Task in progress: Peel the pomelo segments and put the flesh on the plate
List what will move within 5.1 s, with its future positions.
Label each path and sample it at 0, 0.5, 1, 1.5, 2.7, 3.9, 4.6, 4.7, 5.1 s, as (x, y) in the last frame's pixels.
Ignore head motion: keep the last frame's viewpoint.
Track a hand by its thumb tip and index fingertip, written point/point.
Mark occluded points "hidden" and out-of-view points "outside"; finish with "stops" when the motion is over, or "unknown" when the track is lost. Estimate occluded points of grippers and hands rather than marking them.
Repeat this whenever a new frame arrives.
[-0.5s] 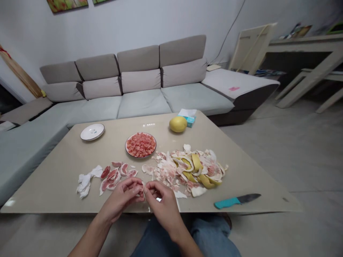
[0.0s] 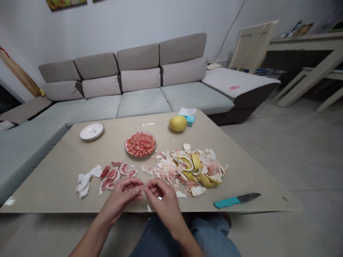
small piece of pink pomelo flesh: (140, 190) (140, 186) (144, 188) (146, 190) (142, 186) (146, 186) (141, 183) (142, 184) (145, 184)
left hand: (141, 188)/(142, 183) (144, 188)/(143, 180) (147, 188)/(147, 183) (146, 190)/(145, 185) (139, 185)/(139, 178) (146, 188)/(147, 184) (142, 182)/(141, 175) (142, 183)/(141, 176) (146, 187)/(144, 180)
right hand: (145, 187)/(146, 190) (155, 182)/(152, 182) (151, 189)/(146, 190) (151, 188)/(149, 192) (164, 180)/(155, 175) (152, 186)/(149, 188) (152, 182)/(150, 183) (150, 183)/(147, 179) (150, 184)/(148, 188)

